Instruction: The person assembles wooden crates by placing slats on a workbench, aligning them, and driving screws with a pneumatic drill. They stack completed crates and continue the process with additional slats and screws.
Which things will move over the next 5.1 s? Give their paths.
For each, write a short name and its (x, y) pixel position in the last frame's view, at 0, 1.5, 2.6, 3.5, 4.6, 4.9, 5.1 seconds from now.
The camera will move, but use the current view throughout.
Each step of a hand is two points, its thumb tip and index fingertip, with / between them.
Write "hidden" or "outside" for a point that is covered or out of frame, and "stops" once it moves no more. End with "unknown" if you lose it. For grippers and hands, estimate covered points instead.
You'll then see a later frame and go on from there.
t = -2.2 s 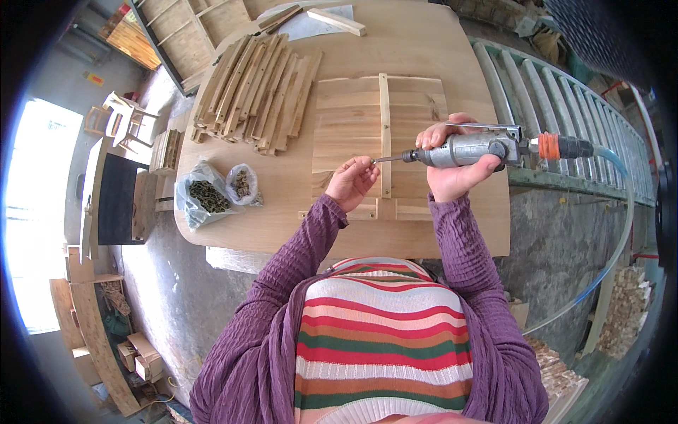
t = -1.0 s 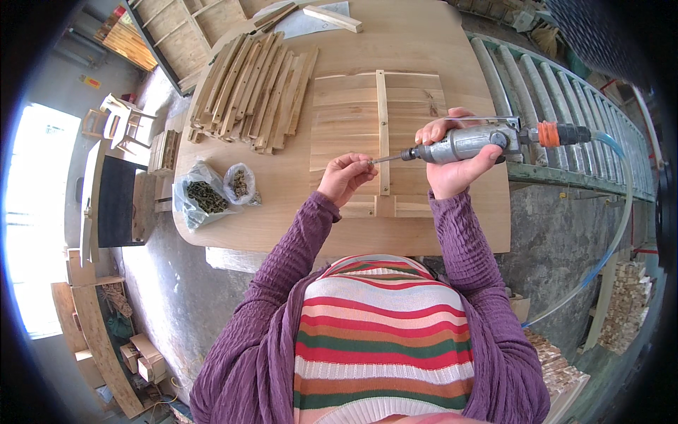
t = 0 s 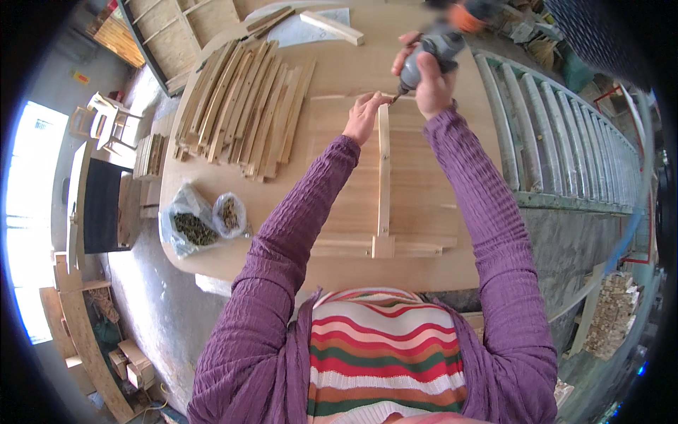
silver pneumatic screwdriver: (432, 53) (388, 33) (512, 277) (415, 274) (404, 273) stops
wooden panel with attached slat: (382, 167) (382, 167) (382, 167) (382, 167) (383, 161) (388, 139) (389, 139)
left hand: (376, 96)/(388, 101) (377, 141)/(369, 129) (328, 178)/(325, 170) (320, 210)/(311, 194) (322, 198)/(314, 184) (321, 180)/(304, 166) (322, 180)/(309, 169)
right hand: (415, 52)/(405, 44) (372, 37)/(372, 40) (511, 278)/(505, 249) (433, 264)/(407, 276) (444, 225)/(455, 203) (445, 192)/(466, 179) (446, 194)/(461, 185)

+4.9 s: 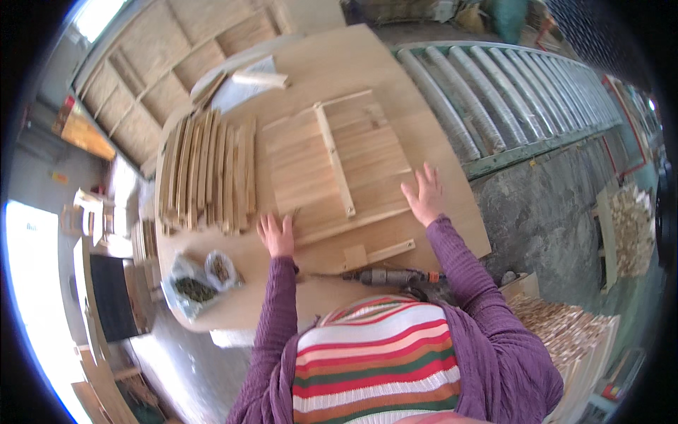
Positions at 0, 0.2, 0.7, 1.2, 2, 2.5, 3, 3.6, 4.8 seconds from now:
wooden panel with attached slat: (338, 161) (338, 161) (344, 152) (467, 108) (495, 119) (501, 127) stops
long pale wooden strip: hidden hidden hidden hidden hidden (572, 390) outside (537, 421) (541, 423)
left hand: (292, 217)/(275, 209) (292, 216)/(279, 210) (273, 201)/(269, 199) (327, 241)/(321, 225) (330, 241)/(328, 231) (404, 221)/(404, 209) outside outside outside
right hand: (403, 189)/(420, 170) (405, 191)/(419, 177) (416, 187)/(405, 173) (493, 170)/(490, 159) (506, 160)/(512, 156) (553, 290)/(556, 287) outside outside outside/(536, 410)

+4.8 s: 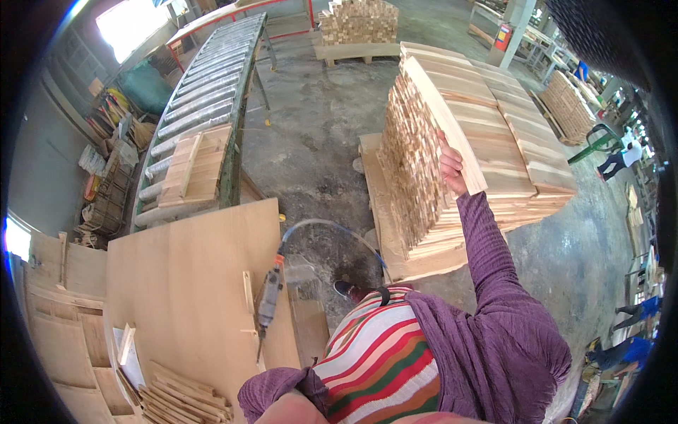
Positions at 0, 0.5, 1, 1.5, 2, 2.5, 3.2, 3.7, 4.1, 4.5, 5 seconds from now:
long pale wooden strip: (447, 120) (509, 205) (556, 246) (575, 301) (474, 372) outside hidden hidden hidden hidden hidden
left hand: outside outside outside (551, 423)/outside (537, 374)/(538, 375) (478, 323)/(480, 319) (462, 332)/(461, 327) (446, 327)/(446, 320) (426, 327)/(427, 320) (411, 323)/(410, 316) (420, 256)/(419, 252)
right hand: (459, 138)/(434, 132) (527, 234)/(495, 220) (544, 270)/(545, 251) (555, 315)/(563, 304) (466, 371)/(463, 368) outside/(533, 422) (594, 334)/(592, 327) (473, 343)/(471, 344) (450, 358)/(449, 359) (448, 316)/(448, 316) (545, 194)/(549, 190)

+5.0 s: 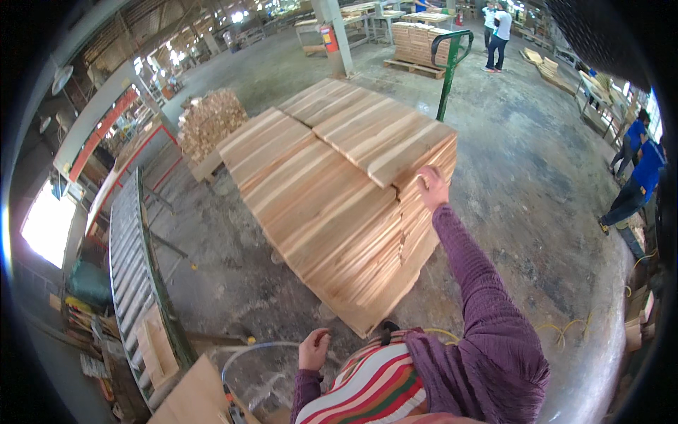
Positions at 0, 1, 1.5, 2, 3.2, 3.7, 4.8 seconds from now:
striped wooden panel with knots: (383, 137) (359, 168) (368, 148) (254, 178) outside outside outside
left hand: (326, 337)/(326, 332) (351, 253)/(351, 249) (370, 222)/(345, 183) (225, 201)/(217, 197) outside outside outside
right hand: (421, 179)/(422, 172) (416, 190)/(411, 194) (407, 152)/(402, 147) (341, 206)/(332, 218) (224, 405)/(223, 408) (207, 418)/(206, 411) (220, 410)/(214, 410)

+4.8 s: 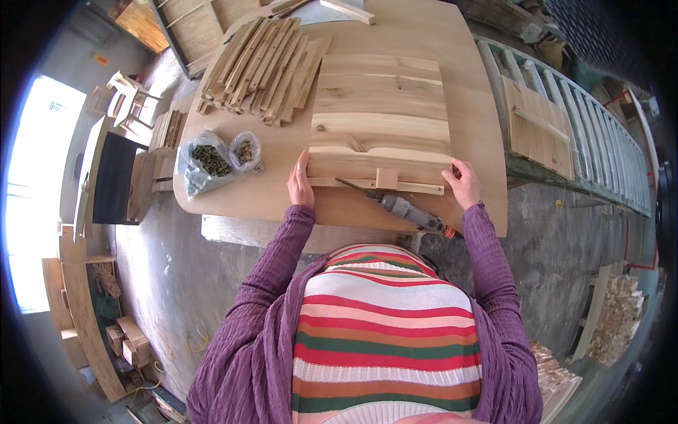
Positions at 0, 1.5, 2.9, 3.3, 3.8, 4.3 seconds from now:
narrow wooden slat with holes: hidden (310, 105) (354, 104) (378, 108) (387, 110) (378, 109)
left hand: (297, 163)/(304, 152) (307, 123)/(325, 127) (360, 128)/(346, 104) (388, 132)/(384, 112) (394, 135)/(382, 111) (382, 133)/(370, 117)

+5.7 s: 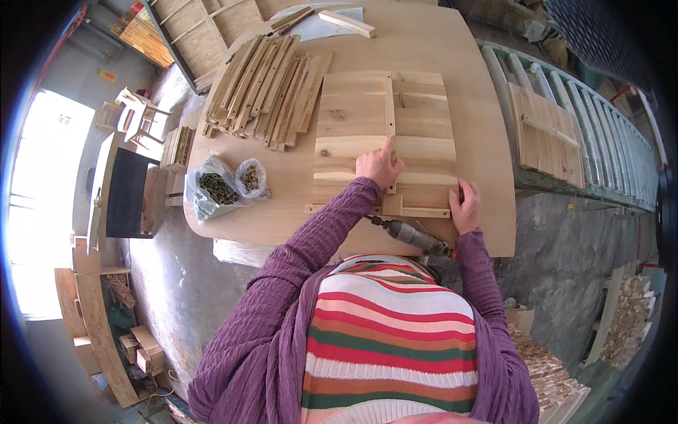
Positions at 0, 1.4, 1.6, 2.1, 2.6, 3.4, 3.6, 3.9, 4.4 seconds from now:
left hand: (398, 161)/(391, 135) (398, 161)/(392, 137) (389, 154)/(376, 131) (323, 159)/(315, 149) (325, 160)/(319, 149) (405, 153)/(388, 125) (401, 152)/(386, 125) (400, 153)/(385, 125) (311, 155)/(310, 148)
right hand: (453, 191)/(460, 180) (454, 191)/(460, 179) (454, 192)/(461, 179) (450, 190)/(459, 180) (457, 188)/(463, 180) (458, 188)/(464, 179) (458, 188)/(463, 179) (458, 189)/(463, 179) (471, 231)/(460, 233)

